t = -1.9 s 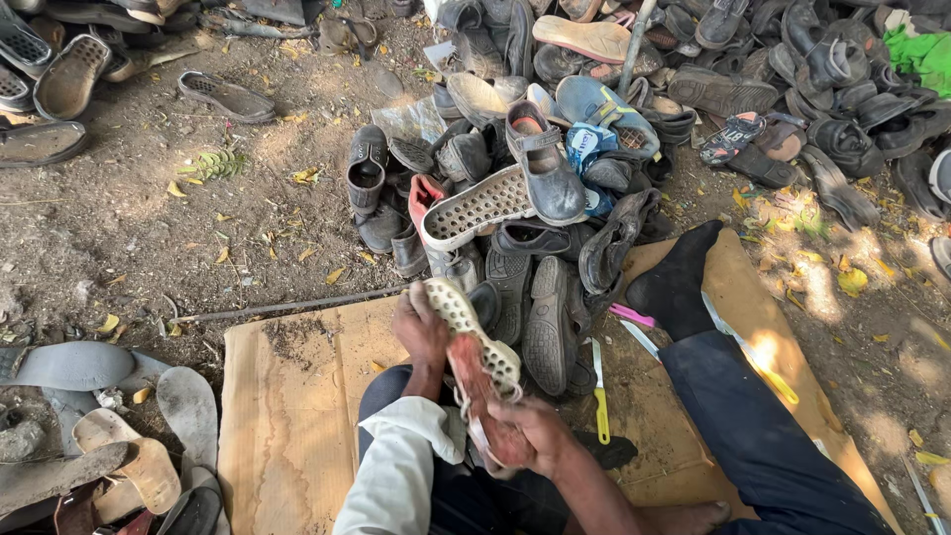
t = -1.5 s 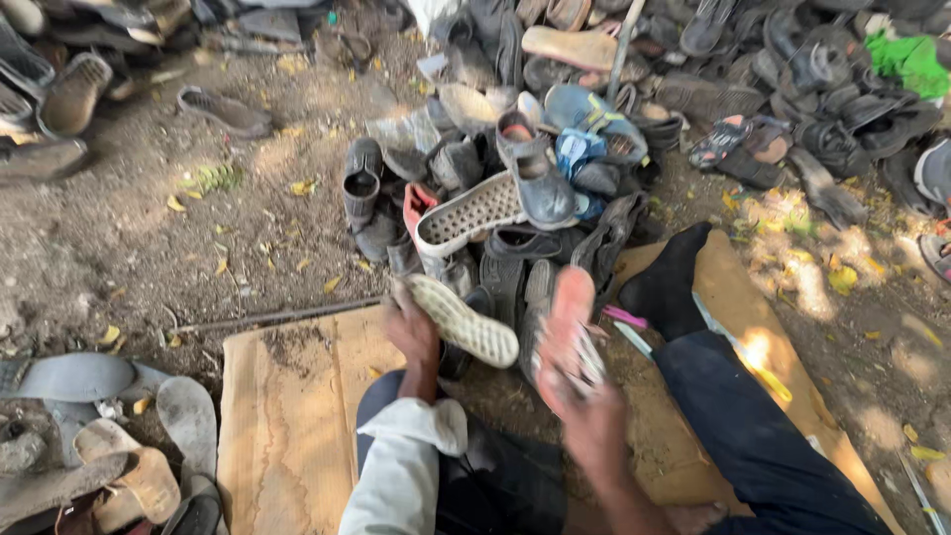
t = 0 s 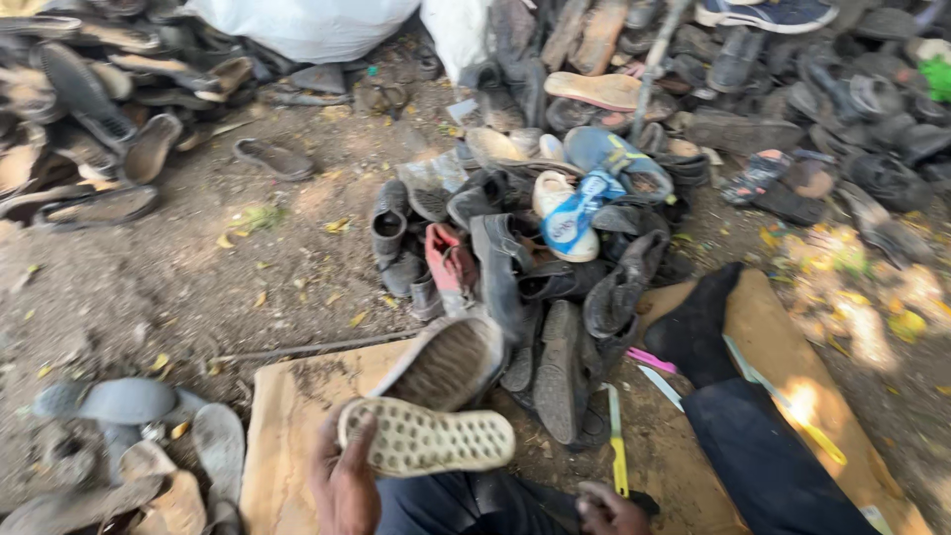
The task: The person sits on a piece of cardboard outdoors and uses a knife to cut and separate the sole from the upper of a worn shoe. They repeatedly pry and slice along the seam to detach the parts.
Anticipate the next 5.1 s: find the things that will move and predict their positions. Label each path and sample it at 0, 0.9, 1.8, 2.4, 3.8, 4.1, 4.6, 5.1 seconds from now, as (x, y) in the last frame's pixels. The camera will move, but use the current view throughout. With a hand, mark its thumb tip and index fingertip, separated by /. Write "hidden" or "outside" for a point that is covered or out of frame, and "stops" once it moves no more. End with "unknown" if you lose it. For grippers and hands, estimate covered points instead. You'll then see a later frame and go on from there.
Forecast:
yellow-handled knife: (617, 438) (617, 438) (638, 461) (639, 455) (646, 361) (717, 510) (661, 506) (663, 468)
dusty black strap shoe: hidden hidden hidden hidden (559, 395) (603, 404) (607, 428) (588, 432)
dark shoe with dusty treaded sole: (560, 372) (560, 372) (560, 372) (561, 363) (601, 295) stops
left hand: (369, 421)/(365, 402) (392, 276)/(380, 288) (489, 382)/(466, 359) (587, 438)/(543, 375) (509, 418)/(531, 410) (610, 496)/(603, 487) (586, 443)/(594, 426) (601, 463)/(580, 435)
right hand: (582, 498)/(581, 481) (604, 455)/(613, 443) (630, 466)/(641, 455) (617, 472)/(619, 466) (638, 362)/(639, 359) (690, 483)/(689, 477) (656, 521)/(655, 511) (653, 479)/(664, 459)

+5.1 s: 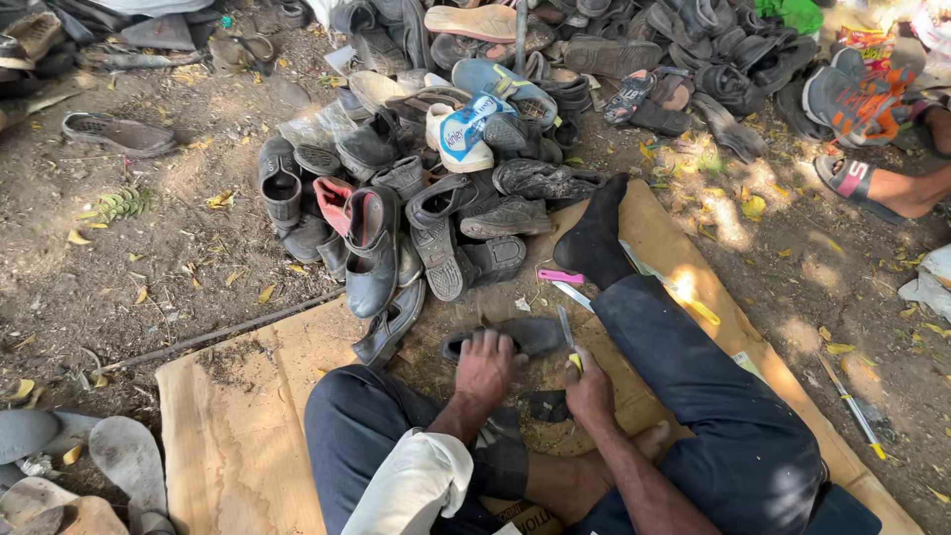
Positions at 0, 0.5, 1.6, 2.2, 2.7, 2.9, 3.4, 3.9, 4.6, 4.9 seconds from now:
yellow-handled knife: (571, 343) (562, 341) (533, 344) (528, 350) (512, 350) (508, 373) (507, 362) (496, 380) (544, 412) (541, 405)
dusty black strap shoe: (508, 339) (505, 321) (512, 314) (509, 313) (510, 315) (507, 316) (506, 314) (512, 317) (544, 334) (545, 331)
left hand: (523, 361)/(501, 342) (499, 341)/(494, 330) (510, 344)/(505, 340) (513, 328)/(502, 327) (509, 328)/(493, 332) (511, 325)/(493, 328) (511, 325)/(495, 330) (512, 326)/(503, 335) (537, 317)/(545, 318) (525, 309)/(535, 310)
right hand: (569, 364)/(575, 345) (564, 372)/(570, 357) (544, 376)/(549, 361) (531, 376)/(534, 371) (515, 363)/(513, 360) (514, 385)/(514, 384) (511, 376)/(504, 378) (497, 396)/(495, 387) (537, 426)/(539, 427) (535, 420)/(530, 427)

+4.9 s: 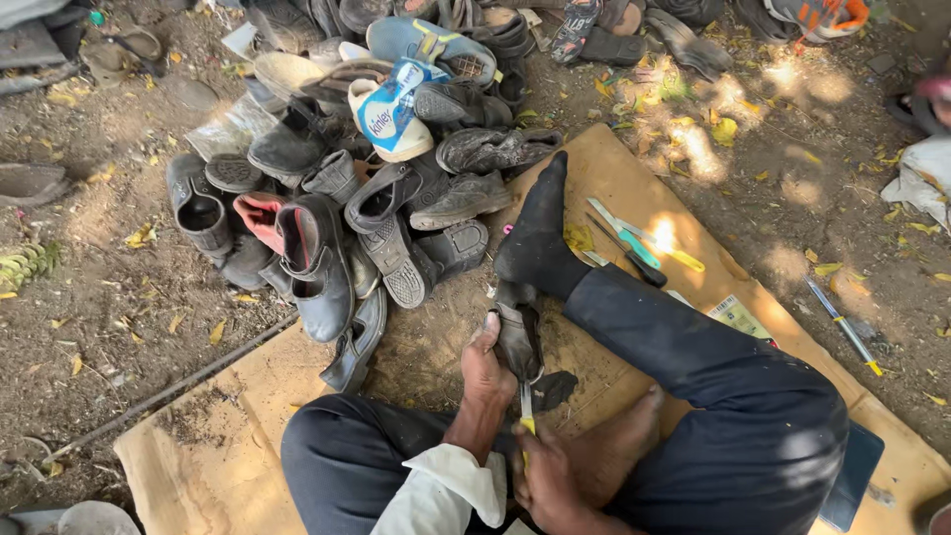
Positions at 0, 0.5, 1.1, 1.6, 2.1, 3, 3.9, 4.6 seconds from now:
yellow-handled knife: (526, 412) (508, 402) (536, 415) (508, 325) (507, 329) (505, 359) (516, 346) (509, 320)
dusty black strap shoe: (517, 333) (512, 331) (520, 340) (445, 352) (454, 347) (469, 342) (471, 326) (473, 327)
left hand: (491, 315)/(503, 314) (488, 317)/(497, 315) (520, 394)/(520, 390) (490, 315)/(481, 312) (490, 311)/(479, 309) (478, 302)/(479, 300) (482, 289)/(486, 287) (469, 296)/(474, 292)
right hand: (522, 428)/(518, 436) (504, 419)/(497, 433) (532, 420)/(521, 433) (511, 334)/(522, 341) (515, 344)/(516, 347) (503, 372)/(508, 375) (524, 367)/(524, 354) (517, 336)/(523, 346)

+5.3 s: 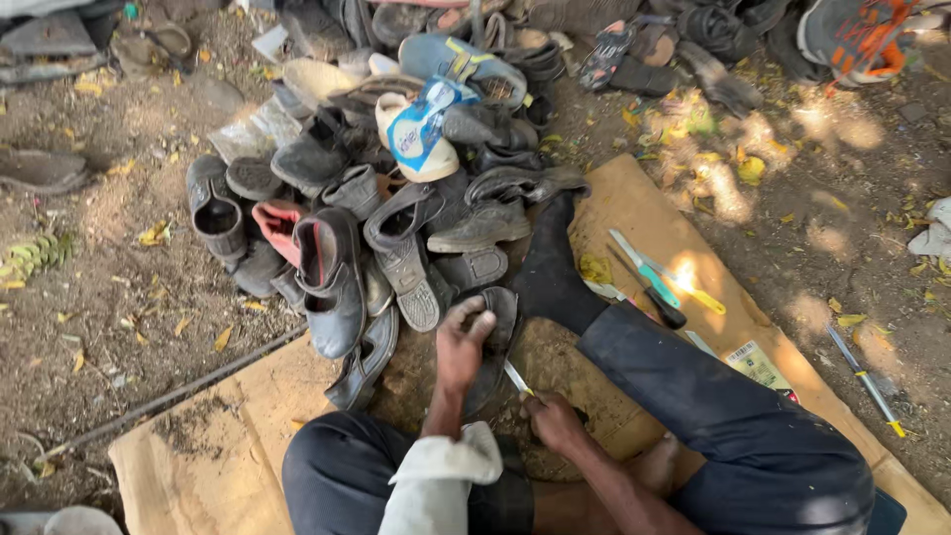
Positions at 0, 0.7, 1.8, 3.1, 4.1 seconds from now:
yellow-handled knife: (519, 380) (517, 374) (502, 464) (522, 368) (519, 457)
dusty black strap shoe: (486, 349) (508, 347) (500, 361) (487, 355) (516, 367)
left hand: (489, 319)/(483, 308) (504, 380)/(493, 372) (503, 374)/(507, 380) (485, 356)/(464, 347) (441, 395)/(439, 404)
right hand: (526, 396)/(524, 416) (517, 377)/(524, 390) (505, 484)/(503, 513) (532, 394)/(531, 368) (542, 463)/(523, 449)

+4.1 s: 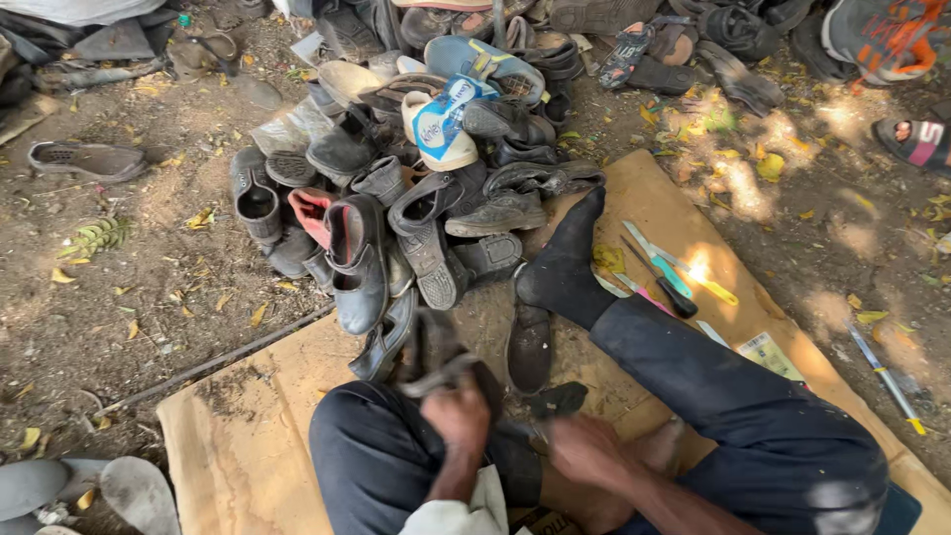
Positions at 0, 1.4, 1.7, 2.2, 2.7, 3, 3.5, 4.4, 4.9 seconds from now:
yellow-handled knife: (532, 431) (552, 351) (560, 343) (572, 331) (565, 329) (553, 327) (565, 327) (554, 356) (539, 341)
dusty black strap shoe: (530, 342) (530, 342) (530, 342) (471, 369) hidden hidden hidden hidden hidden
black Mary Jane shoe with red lining: (357, 263) (357, 263) (357, 263) (357, 263) (357, 263) (347, 260) (464, 353) (516, 325) (513, 326)
left hand: (458, 368)/(456, 378) (376, 410)/(347, 408) (494, 365)/(467, 365) (413, 381)/(423, 371) (283, 255)/(273, 235) (327, 267)/(334, 238) (450, 346)/(436, 339) (518, 341)/(511, 338) (523, 351)/(513, 351)
right hand: (554, 437)/(537, 424) (562, 373)/(560, 351) (569, 370)/(571, 350) (579, 363)/(579, 343) (571, 358)/(573, 341) (563, 355)/(564, 338) (574, 357)/(573, 337) (568, 381)/(571, 364) (553, 367)/(553, 346)

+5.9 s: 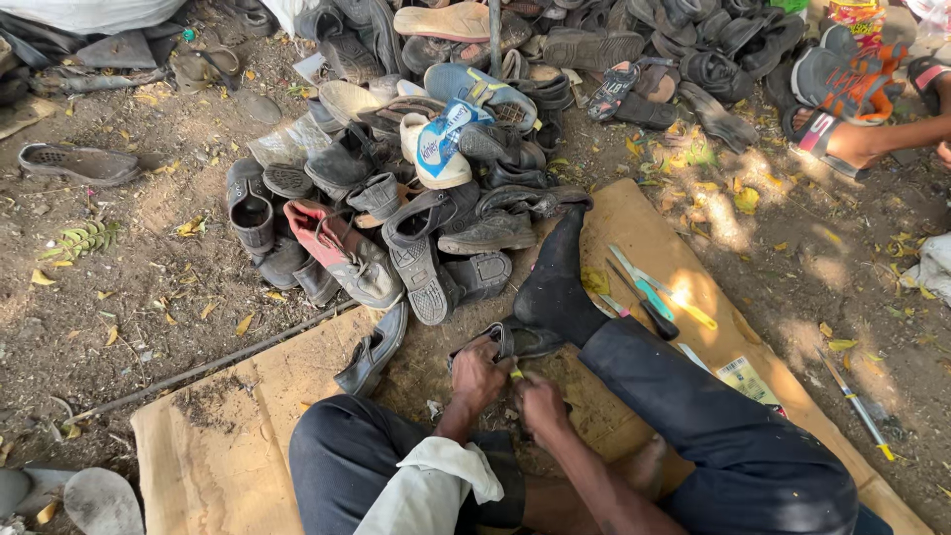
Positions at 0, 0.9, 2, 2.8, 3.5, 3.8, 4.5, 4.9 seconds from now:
yellow-handled knife: (516, 369) (497, 407) (536, 400) (525, 393) (540, 371) (517, 354) (521, 394) (522, 401)
black Mary Jane shoe with red lining: (508, 343) (515, 346) (527, 334) (536, 337) (479, 373) (467, 374) (476, 371) (476, 371)
left hand: (514, 358)/(503, 356) (497, 385)/(494, 373) (541, 345)/(530, 358) (523, 365)/(539, 351) (530, 367)/(526, 361) (509, 349)/(502, 345) (503, 356)/(498, 355) (494, 343)/(494, 341)
right hand: (520, 391)/(516, 392) (497, 416)/(497, 415) (536, 421)/(536, 413) (516, 395)/(512, 400) (550, 393)/(547, 390) (527, 374)/(529, 372) (522, 412)/(527, 411) (524, 418)/(526, 403)

